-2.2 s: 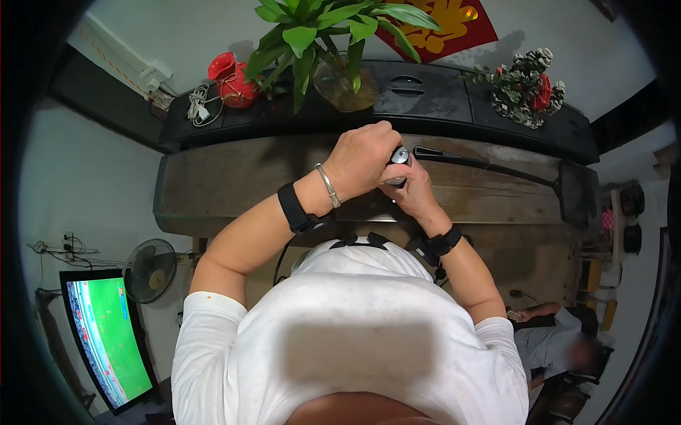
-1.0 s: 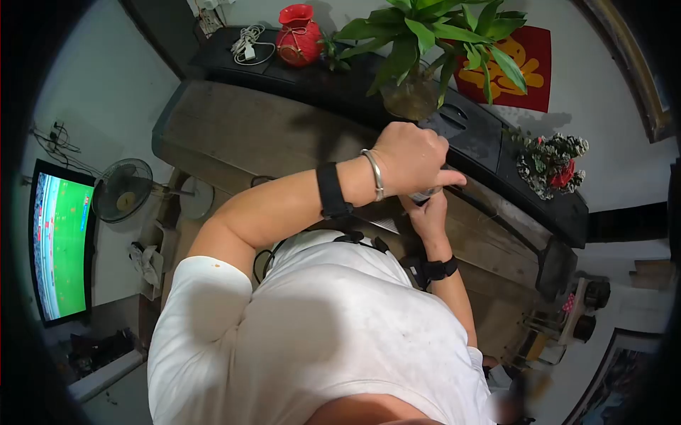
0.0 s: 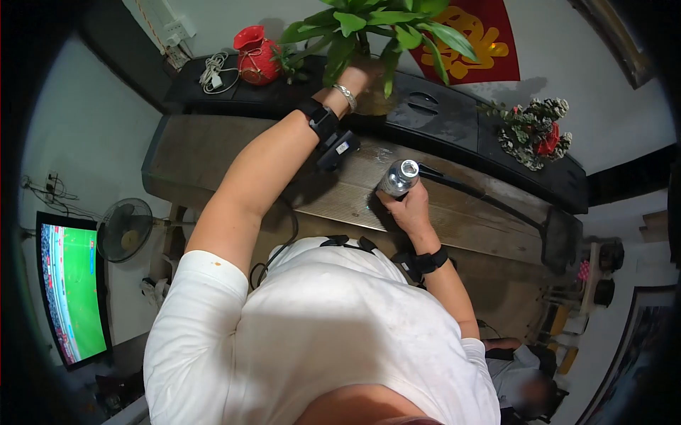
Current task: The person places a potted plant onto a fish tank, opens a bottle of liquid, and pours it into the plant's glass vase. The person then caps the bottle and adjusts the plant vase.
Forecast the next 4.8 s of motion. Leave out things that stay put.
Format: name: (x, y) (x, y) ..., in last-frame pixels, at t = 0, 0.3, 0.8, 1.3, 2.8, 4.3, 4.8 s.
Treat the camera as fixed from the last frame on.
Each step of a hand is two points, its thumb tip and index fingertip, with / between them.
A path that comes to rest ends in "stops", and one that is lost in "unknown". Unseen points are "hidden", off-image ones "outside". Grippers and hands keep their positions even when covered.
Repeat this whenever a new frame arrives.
small clear plastic bottle with blue and white label: (399, 180) (399, 178) (428, 140) (422, 90) (413, 75) stops
left hand: (394, 62)/(377, 50) (391, 35)/(383, 31) (389, 48)/(383, 33) stops
right hand: (380, 191)/(392, 173) (381, 191)/(394, 171) (410, 157)/(423, 134) (423, 113)/(436, 94) (433, 94)/(432, 65) (437, 83)/(431, 60) (434, 89)/(433, 58)

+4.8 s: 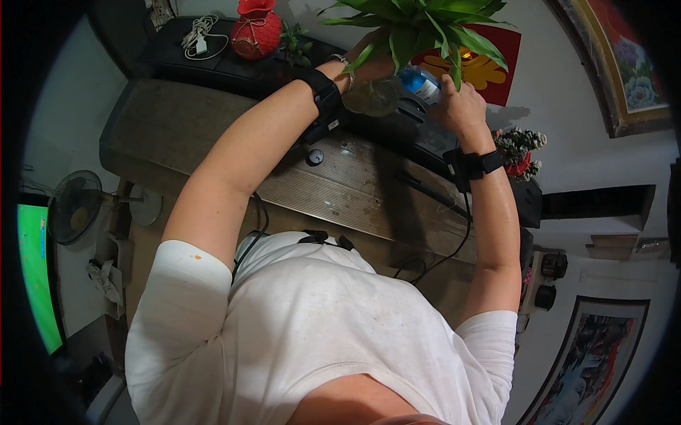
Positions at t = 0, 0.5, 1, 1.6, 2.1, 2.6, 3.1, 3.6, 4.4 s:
small clear plastic bottle with blue and white label: (420, 84) (420, 84) (421, 84) (416, 89) (401, 142) (381, 170) stops
glass vase with leafy green plant: (376, 79) (376, 79) (375, 79) (377, 79) (383, 79) (398, 80) (413, 95) (387, 76) (397, 79)
left hand: (412, 55)/(413, 43) (412, 56)/(415, 44) (412, 55)/(416, 42) (408, 57)/(407, 45) (413, 56)/(414, 41) (414, 48)/(420, 52) (434, 91)/(438, 85) (413, 54)/(403, 53) (428, 59)/(422, 50)
right hand: (437, 104)/(444, 75) (438, 103)/(445, 75) (438, 103)/(445, 79) (425, 112)/(436, 93) (386, 160)/(400, 141) (373, 185)/(382, 161) (406, 131)/(414, 116) (387, 110)/(400, 88) (382, 116)/(395, 86)

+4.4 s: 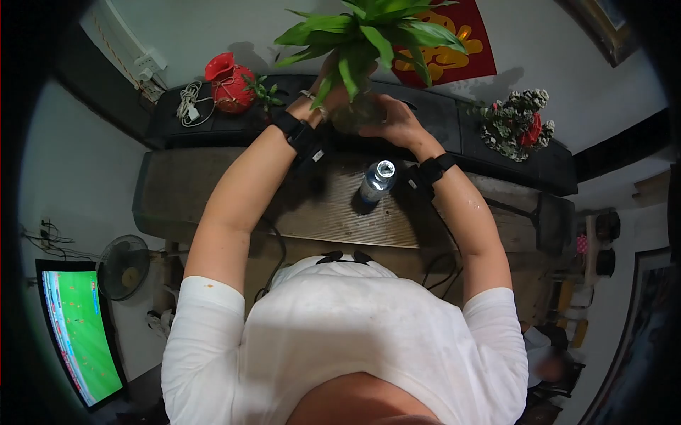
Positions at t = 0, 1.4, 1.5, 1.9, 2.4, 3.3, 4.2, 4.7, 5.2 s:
small clear plastic bottle with blue and white label: (377, 182) (375, 180) (371, 184) (365, 191) (363, 193) (365, 193) (383, 196) (289, 154) (274, 59)
black bottle cap: (316, 186) (339, 159) (341, 157) (365, 181) (370, 186) (368, 177) (310, 143) (260, 116) (279, 69)
left hand: (377, 60)/(369, 53) (335, 173)/(338, 152) (345, 170)/(348, 146) (368, 190)/(378, 168) (372, 191)/(389, 171) (368, 185)/(372, 160) (375, 192)/(367, 176) (270, 130)/(265, 101) (275, 27)/(270, 21)
right hand: (361, 129)/(367, 96) (368, 198)/(374, 166) (365, 201)/(370, 169) (359, 204)/(366, 172) (360, 205)/(364, 176) (358, 202)/(361, 172) (360, 202)/(363, 178) (370, 211)/(375, 170) (379, 203)/(379, 184)

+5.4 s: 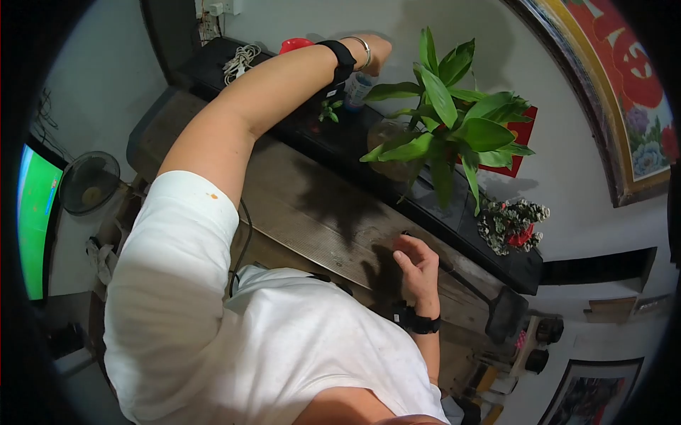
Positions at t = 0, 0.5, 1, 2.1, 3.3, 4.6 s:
black bottle cap: (375, 89) (376, 71) stops
glass vase with leafy green plant: (411, 142) (408, 142) (404, 141) (397, 144) (396, 140) (394, 145)
left hand: (372, 66)/(369, 60) (334, 58)/(343, 30) (198, 184)/(182, 157) (210, 166)/(195, 152) (210, 166)/(196, 153) (210, 169)/(200, 157)
right hand: (395, 251)/(399, 236) (391, 173)/(413, 149) (399, 165)/(411, 140) (411, 149)/(420, 138) (410, 132)/(413, 121) (404, 118)/(414, 107)

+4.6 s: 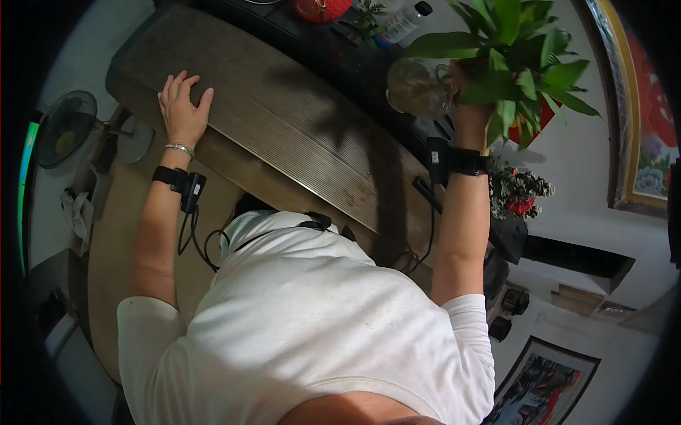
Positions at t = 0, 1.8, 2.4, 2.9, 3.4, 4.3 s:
glass vase with leafy green plant: (436, 86) (435, 85) (445, 89) (444, 94) (450, 92) (452, 89)
left hand: (207, 87)/(196, 73) (208, 89)/(198, 75) (214, 87)/(204, 70) (439, 104)/(444, 80) (451, 78)/(454, 70) (476, 83)/(472, 80)
right hand: (454, 62)/(466, 54) (467, 96)/(468, 80) (432, 118)/(455, 107) (434, 127)/(459, 114) (470, 108)/(474, 101) (431, 117)/(458, 108)

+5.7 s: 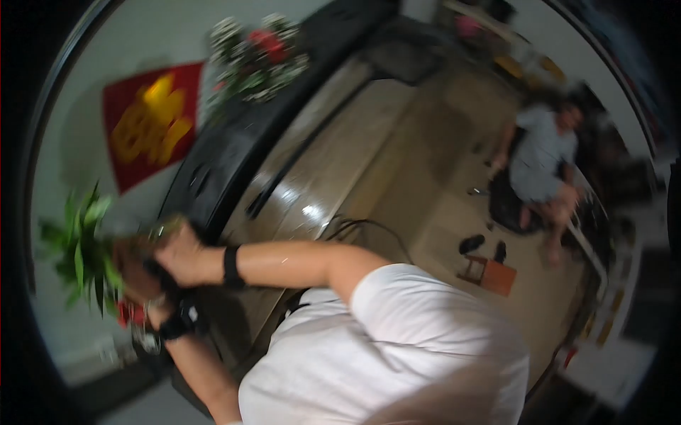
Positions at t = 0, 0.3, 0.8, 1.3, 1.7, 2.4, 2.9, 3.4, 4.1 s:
left hand: (133, 247)/(129, 236) (118, 242)/(121, 234) (120, 240)/(123, 235) (123, 240)/(124, 234) (134, 238)/(131, 232) (148, 244)/(136, 241) (135, 237)/(131, 237) (129, 225)/(119, 224) (133, 247)/(128, 239)
right hand: (173, 265)/(140, 234) (179, 265)/(142, 236) (181, 261)/(146, 237) (181, 264)/(146, 239) (177, 262)/(146, 238) (172, 261)/(149, 237) (167, 239)/(150, 214) (160, 234)/(150, 214) (155, 232)/(144, 217)

